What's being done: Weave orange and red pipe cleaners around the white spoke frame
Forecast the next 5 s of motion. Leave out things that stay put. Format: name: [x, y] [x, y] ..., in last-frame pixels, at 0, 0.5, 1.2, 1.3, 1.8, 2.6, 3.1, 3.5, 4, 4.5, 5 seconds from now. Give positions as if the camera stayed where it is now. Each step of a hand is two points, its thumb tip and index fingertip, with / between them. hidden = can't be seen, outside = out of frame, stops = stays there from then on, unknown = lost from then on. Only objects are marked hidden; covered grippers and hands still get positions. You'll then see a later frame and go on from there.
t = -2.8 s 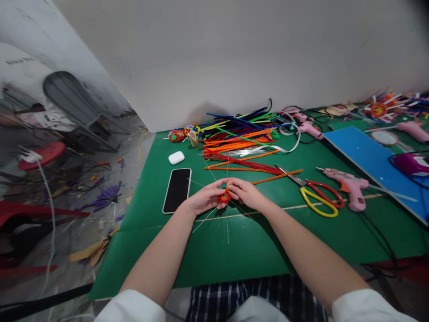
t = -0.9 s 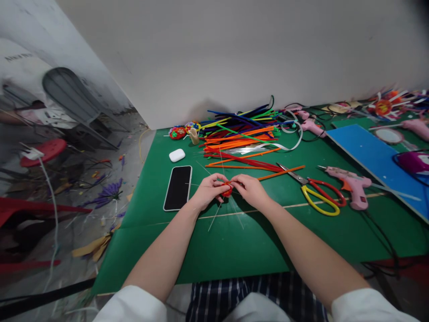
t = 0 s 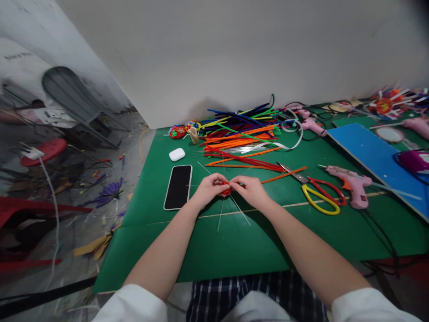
long orange pipe cleaner: [271, 179] [273, 179] [272, 178] [273, 178] [272, 179] [273, 179] [273, 179] [272, 178] [277, 191] [279, 190] [293, 187]
right hand: [231, 184]/[228, 187] [232, 182]/[231, 186] [233, 181]/[231, 186] [233, 182]/[232, 186] [232, 183]/[231, 187] [231, 184]/[230, 185] [232, 183]/[230, 184] [233, 181]/[230, 183] [232, 182]/[229, 184] [234, 184]/[230, 184] [239, 189]/[237, 195]

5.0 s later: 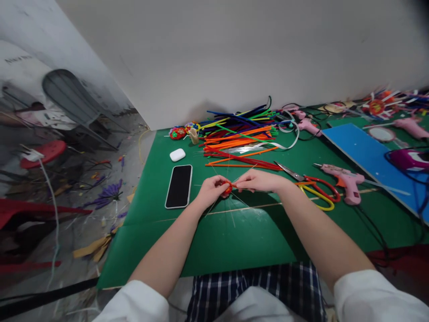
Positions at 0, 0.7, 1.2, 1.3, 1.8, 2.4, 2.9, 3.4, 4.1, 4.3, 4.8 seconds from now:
white spoke frame with red woven center: [227, 190] [221, 185] [223, 187] [224, 189] [229, 199] [217, 167] [205, 165] [211, 169] stops
long orange pipe cleaner: [288, 184] [277, 179] [275, 164] [273, 159] [234, 188] [232, 155] [230, 151] [239, 153] [237, 150] [238, 151] [234, 148]
left hand: [231, 185]/[230, 184] [224, 180]/[223, 180] [226, 182]/[227, 183] [227, 183]/[228, 185] [234, 197]/[236, 198] [220, 161]/[223, 160] [212, 156]/[212, 157] [211, 153]/[212, 158] [215, 156]/[212, 157] [219, 158]/[217, 157] [214, 159]/[213, 159]
right hand: [237, 187]/[235, 193] [231, 183]/[231, 187] [228, 175]/[229, 175] [228, 175]/[230, 173] [235, 186]/[235, 187] [225, 156]/[216, 154] [218, 161]/[207, 151] [220, 158]/[216, 161] [219, 157]/[218, 158] [221, 155]/[217, 159] [216, 159]/[216, 158]

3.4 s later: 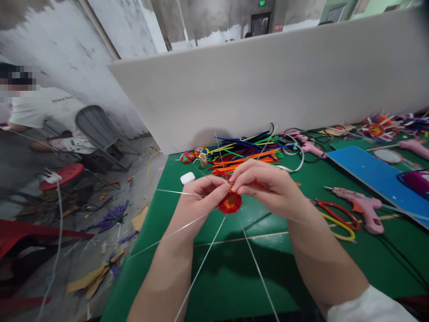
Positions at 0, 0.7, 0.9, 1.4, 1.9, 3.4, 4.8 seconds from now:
white spoke frame with red woven center: [231, 200] [233, 198] [233, 198] [230, 198] [227, 193] [229, 180] [235, 197]
long orange pipe cleaner: [256, 186] [253, 183] [255, 183] [250, 181] [230, 183] [228, 171] [229, 187]
left hand: [230, 185]/[230, 188] [233, 187]/[230, 188] [237, 189]/[234, 187] [232, 189]/[231, 189] [226, 185]/[225, 184] [201, 184]/[207, 172] [219, 195]/[222, 197]
right hand: [240, 190]/[236, 193] [238, 189]/[236, 189] [239, 186]/[236, 190] [235, 190]/[234, 189] [233, 185]/[232, 183] [237, 177]/[234, 177] [240, 192]/[237, 191]

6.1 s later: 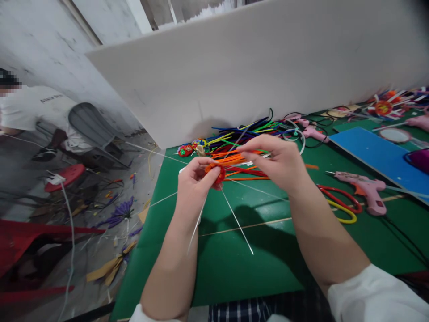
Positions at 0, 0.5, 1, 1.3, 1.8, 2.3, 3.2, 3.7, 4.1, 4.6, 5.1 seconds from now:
long orange pipe cleaner: [258, 158] [295, 135] [303, 88] [313, 94] [297, 83] [297, 124] [318, 95] [306, 127] [322, 125] [326, 115] [324, 183]
right hand: [244, 155]/[238, 153] [233, 163]/[228, 161] [233, 158]/[230, 161] [233, 160]/[230, 162] [234, 157]/[230, 163] [270, 131]/[230, 162] [243, 154]/[231, 165] [240, 166]/[229, 162] [246, 162]/[232, 168] [251, 156]/[235, 166] [246, 168]/[234, 164]

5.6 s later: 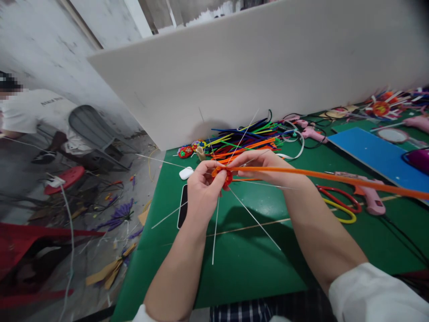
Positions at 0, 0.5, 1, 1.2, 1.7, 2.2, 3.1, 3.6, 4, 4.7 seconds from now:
long orange pipe cleaner: [322, 176] [321, 182] [321, 200] [321, 179] [323, 165] [323, 174] [270, 237] [247, 238] [120, 171] [91, 149]
right hand: [240, 175]/[230, 168] [240, 177]/[228, 167] [240, 180]/[228, 169] [239, 178]/[228, 169] [237, 176]/[233, 170] [235, 177]/[232, 170] [233, 175]/[232, 170] [227, 172]/[229, 168] [223, 170]/[224, 166] [224, 168]/[226, 166]

